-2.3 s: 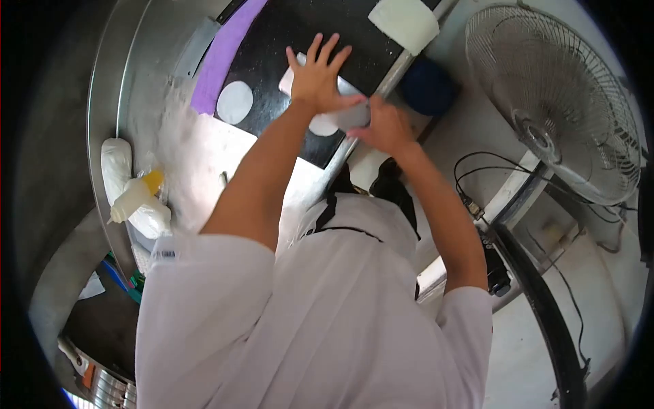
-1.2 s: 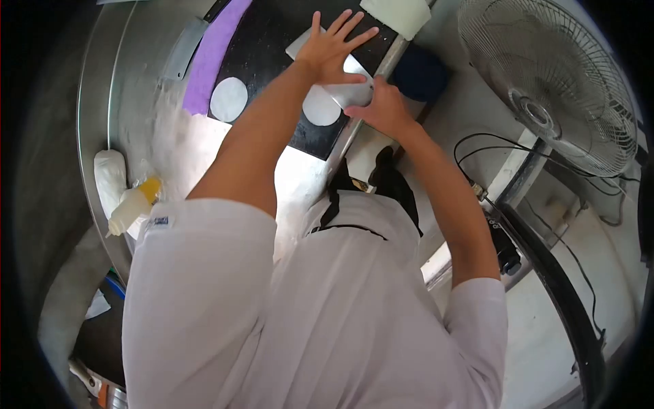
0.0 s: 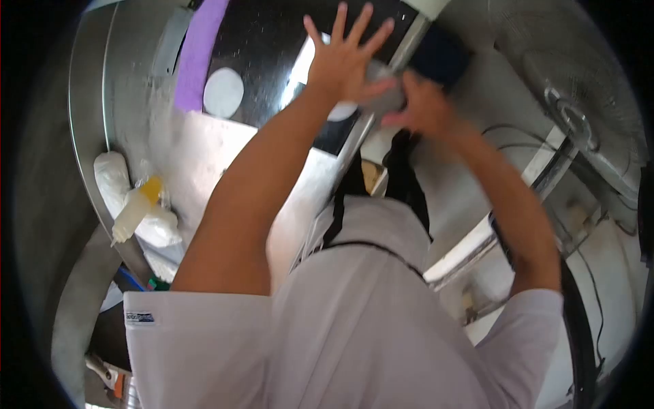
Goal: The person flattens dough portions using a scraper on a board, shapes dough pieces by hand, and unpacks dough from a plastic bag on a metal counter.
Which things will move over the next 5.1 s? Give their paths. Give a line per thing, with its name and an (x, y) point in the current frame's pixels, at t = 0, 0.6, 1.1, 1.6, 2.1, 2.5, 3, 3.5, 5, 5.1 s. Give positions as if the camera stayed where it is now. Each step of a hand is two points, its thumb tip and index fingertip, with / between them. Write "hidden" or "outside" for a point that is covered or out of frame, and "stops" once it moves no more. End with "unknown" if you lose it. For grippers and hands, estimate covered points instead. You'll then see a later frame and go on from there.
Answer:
green-handled cleaver: (353, 78) (358, 50) (366, 48) (352, 83) (359, 60) (404, 21) (340, 155) (362, 166) (438, 140) (438, 141)
round white dough wrapper: (341, 109) (341, 109) (341, 109) (341, 109) (341, 109) (341, 109) (316, 122) (227, 97) hidden hidden
white dough piece: (227, 177) (227, 177) (227, 177) (227, 177) (227, 177) (227, 177) (227, 177) (227, 177) (346, 100) (339, 104)
left hand: (390, 81)/(389, 25) (391, 49)/outside (392, 55)/(397, 1) (375, 84)/(389, 25) (375, 77)/(404, 18) (356, 78)/(394, 61) (322, 96)/(330, 94) (225, 88)/(221, 87) (346, 102)/(349, 99) (342, 104)/(344, 100)
right hand: (383, 117)/(397, 76) (391, 87)/(402, 44) (385, 94)/(403, 57) (367, 119)/(389, 84) (370, 102)/(396, 69) (397, 53)/(417, 32) (362, 182)/(372, 154) (372, 201)/(382, 182) (434, 178)/(442, 171) (434, 179)/(442, 172)

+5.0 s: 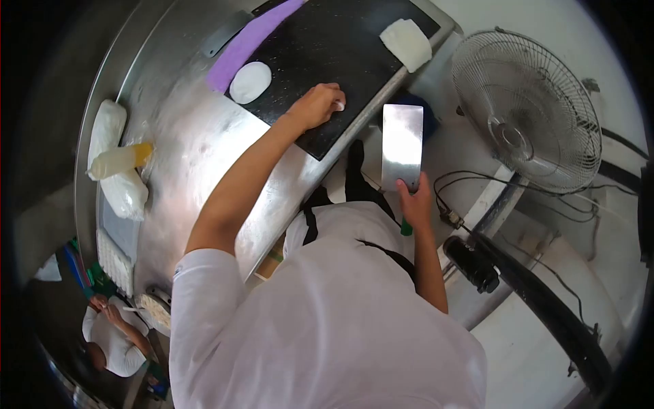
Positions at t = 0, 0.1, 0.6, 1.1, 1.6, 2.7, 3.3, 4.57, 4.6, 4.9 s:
green-handled cleaver: (403, 150) (402, 154) (396, 148) (432, 48) (421, 51) (339, 120) (343, 90) (359, 87) (357, 84) (352, 101)
white dough piece: (338, 104) (332, 109) (334, 112) hidden hidden hidden (351, 93) stops
left hand: (338, 107)/(341, 104) (334, 109)/(336, 106) (331, 108)/(338, 77) (365, 82)/(332, 57) (382, 99)/(366, 66) (364, 109)/(355, 73) (368, 96)/(374, 58) (377, 107)/(394, 66) (377, 101)/(392, 60) (374, 119)/(391, 77)
right hand: (398, 182)/(405, 179) (398, 185)/(404, 183) (390, 178)/(396, 176) (423, 69)/(420, 74) (417, 66)/(422, 76) (353, 147)/(365, 131) (348, 128)/(367, 109) (360, 122)/(385, 109) (362, 117)/(386, 103) (356, 140)/(376, 122)

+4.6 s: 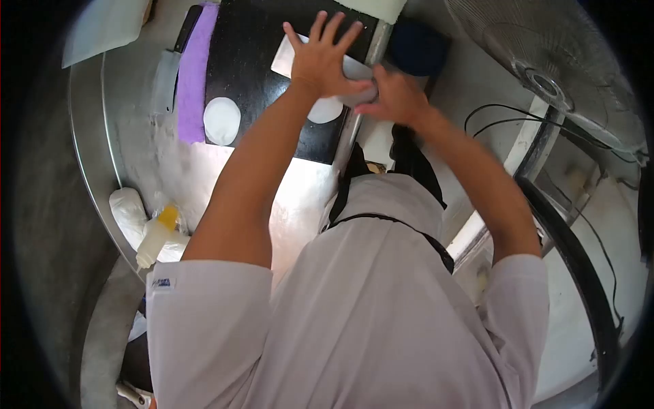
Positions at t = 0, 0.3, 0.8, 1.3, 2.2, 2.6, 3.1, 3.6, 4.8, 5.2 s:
green-handled cleaver: (333, 74) (337, 93) (334, 79) (336, 71) (346, 61) (329, 74) (359, 51) (372, 14) (356, 134) (328, 50)
white dough piece: (325, 109) (325, 109) (325, 109) (325, 109) (325, 109) (325, 109) (325, 109) (325, 109) (221, 96) hidden
left hand: (366, 83)/(362, 27) (370, 106)/(369, 48) (371, 78)/(351, 23) (372, 66)/(341, 11) (381, 59)/outside (356, 85)/(370, 32) (368, 62)/(388, 10) (372, 28)/outside (221, 100)/(213, 93) (219, 129)/(203, 130)
right hand: (356, 112)/(377, 79) (359, 136)/(375, 102) (366, 110)/(375, 73) (369, 98)/(375, 63) (381, 87)/(382, 48) (349, 112)/(367, 79) (358, 89)/(375, 53) (370, 35)/(384, 14) (371, 169)/(379, 157) (355, 81)/(359, 69)

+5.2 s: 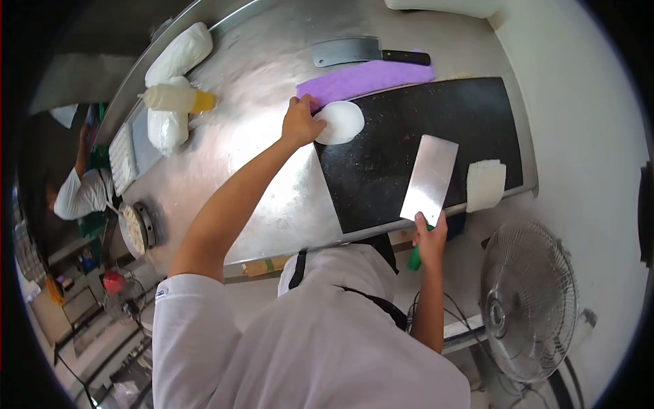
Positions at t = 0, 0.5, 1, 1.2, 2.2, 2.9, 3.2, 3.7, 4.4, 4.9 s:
green-handled cleaver: (429, 184) (426, 143) (416, 139) (408, 135) stops
stack of round dough wrappers: (339, 122) (332, 123) (338, 122) (340, 120) (204, 167) (129, 162) stops
squeeze bottle of oil: (178, 99) (178, 99) (178, 99) (178, 99) (178, 99) (178, 99) (178, 99) (178, 99) (202, 45) (250, 51)
white plastic bag of dough: (168, 127) (168, 127) (168, 127) (168, 127) (168, 127) (168, 127) (168, 127) (168, 127) (184, 130) (191, 190)
left hand: (322, 121)/(314, 106) (321, 131)/(300, 126) (318, 127)/(305, 125) (320, 125)/(313, 125) (175, 184)/(172, 179) (110, 181)/(114, 187) (168, 166)/(160, 171) (160, 132)/(148, 124) (181, 118)/(168, 101) (200, 191)/(185, 169)
right hand: (417, 215)/(424, 210) (421, 183)/(439, 170) (415, 180)/(427, 163) (408, 177)/(421, 159) (279, 215)/(279, 200) (242, 226)/(247, 211) (250, 224)/(255, 208) (195, 151)/(198, 117) (178, 64)/(197, 31) (225, 86)/(248, 68)

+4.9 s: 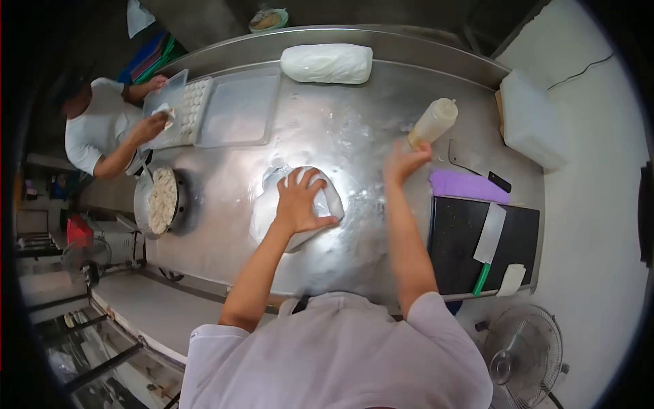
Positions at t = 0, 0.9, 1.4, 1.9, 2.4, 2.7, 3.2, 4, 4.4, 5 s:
white plastic bag of dough: (295, 208) (289, 233) (289, 233) (289, 233) (289, 233) (289, 233) (293, 235) (307, 214) (299, 239) (300, 228)
left hand: (335, 218)/(323, 186) (340, 266)/(336, 270) (338, 308)/(332, 308) (349, 328)/(346, 325) (294, 331)/(289, 330) (275, 314)/(277, 314) (264, 222)/(271, 221) (305, 249)/(299, 237) (277, 263)/(266, 254) (266, 221)/(272, 218)
right hand: (396, 135)/(426, 137) (359, 289)/(360, 290) (353, 334)/(350, 336) (355, 301)/(348, 292) (311, 294)/(308, 260) (294, 292)/(303, 259) (319, 247)/(335, 232) (355, 211)/(360, 201) (339, 247)/(354, 234) (332, 221)/(344, 206)

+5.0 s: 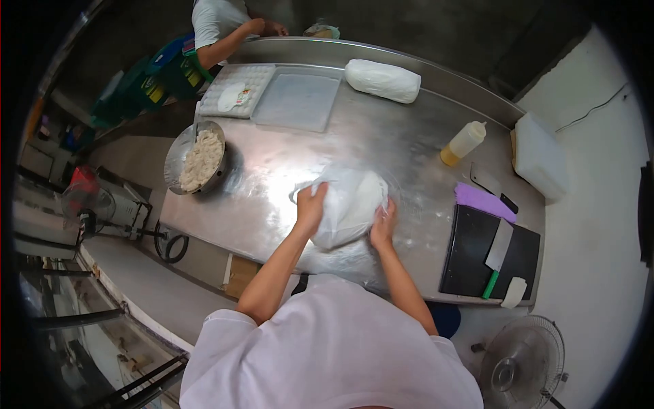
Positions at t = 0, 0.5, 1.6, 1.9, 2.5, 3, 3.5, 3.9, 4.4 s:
white plastic bag of dough: (345, 208) (355, 232) (345, 218) (346, 222) (337, 224) stops
left hand: (327, 186)/(329, 188) (350, 271)/(347, 266) (371, 276)/(370, 266) (359, 288)/(375, 268) (339, 294)/(343, 278) (324, 254)/(306, 225) (326, 209)/(321, 192) (330, 213)/(320, 194) (327, 213)/(308, 191)
right hand: (376, 207)/(387, 197) (389, 236)/(398, 225) (376, 254)/(381, 243) (373, 265)/(382, 246) (374, 273)/(376, 258) (343, 256)/(351, 246) (322, 266)/(330, 240) (318, 270)/(320, 243) (318, 267)/(312, 248)

